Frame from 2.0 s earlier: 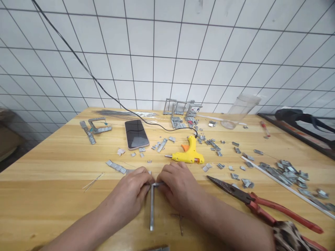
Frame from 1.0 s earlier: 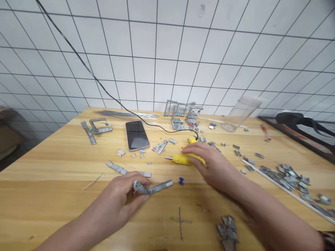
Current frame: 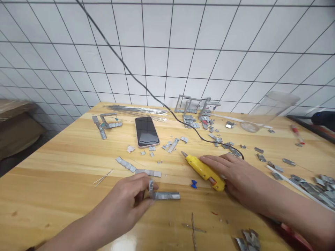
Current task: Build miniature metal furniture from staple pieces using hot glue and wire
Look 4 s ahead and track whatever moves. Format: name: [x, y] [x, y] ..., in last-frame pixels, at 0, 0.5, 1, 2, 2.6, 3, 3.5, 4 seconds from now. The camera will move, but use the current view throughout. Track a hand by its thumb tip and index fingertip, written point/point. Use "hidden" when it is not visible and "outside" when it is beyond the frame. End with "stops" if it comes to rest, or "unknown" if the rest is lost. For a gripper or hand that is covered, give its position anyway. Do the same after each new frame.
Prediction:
yellow hot glue gun: [206, 172] [236, 178] [222, 186] [195, 201] [194, 201] [191, 201] [194, 200] [198, 197]
right hand: [233, 180]/[200, 160] [231, 184]/[214, 163] unknown

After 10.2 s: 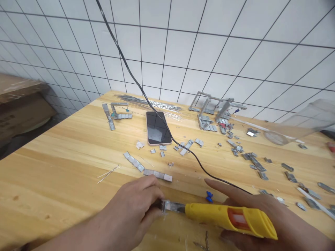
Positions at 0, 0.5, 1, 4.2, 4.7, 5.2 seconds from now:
yellow hot glue gun: [225, 217] [216, 216] [217, 216] hidden hidden [213, 228]

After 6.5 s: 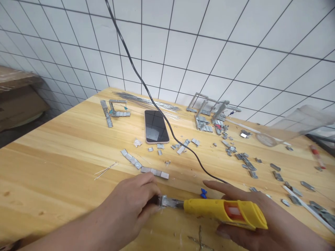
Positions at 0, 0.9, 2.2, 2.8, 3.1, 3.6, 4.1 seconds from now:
yellow hot glue gun: [221, 210] [221, 209] [207, 212] [226, 208] [233, 210] [221, 211] [221, 210]
right hand: [222, 223]/[205, 185] [220, 222]/[202, 184] [212, 221]/[194, 182] [226, 220]/[208, 181] [233, 224]/[212, 184] [225, 224]/[205, 188] [226, 223]/[205, 186]

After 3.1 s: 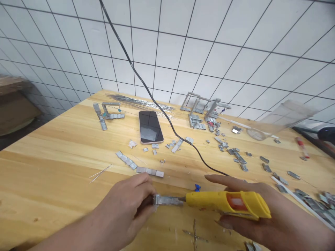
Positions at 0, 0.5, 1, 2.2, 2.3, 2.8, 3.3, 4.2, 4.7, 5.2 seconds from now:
yellow hot glue gun: [224, 202] [213, 204] [214, 204] [235, 197] [232, 197] [247, 195] [230, 198] [208, 203] [202, 203] [200, 195]
L-shaped staple strip assembly: [159, 200] [159, 201] [159, 200] [159, 199] [158, 199] [151, 198] [146, 217] [147, 211] [148, 205] [152, 212]
left hand: [147, 200]/[154, 205] [147, 204]/[159, 204] [152, 200]/[156, 203] [147, 198]/[157, 199] [148, 198]/[156, 200] [157, 201]/[159, 190] [156, 215]/[151, 210] [149, 208]/[153, 211] [152, 201]/[156, 204] [142, 214]/[166, 205]
right hand: [225, 216]/[205, 179] [217, 217]/[198, 184] [218, 215]/[199, 182] [225, 211]/[209, 178] [222, 211]/[207, 178] [230, 210]/[215, 176] unknown

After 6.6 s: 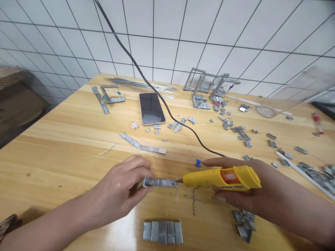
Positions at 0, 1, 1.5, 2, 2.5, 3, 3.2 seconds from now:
yellow hot glue gun: [219, 178] [202, 184] stops
left hand: [146, 182]/[156, 183] [147, 182]/[151, 187] [146, 186]/[152, 187] stops
right hand: [215, 192]/[200, 167] [196, 196]/[185, 173] [195, 196]/[186, 174] [195, 195]/[185, 172] [195, 195]/[186, 172] [195, 196]/[184, 170] [196, 195]/[184, 169]

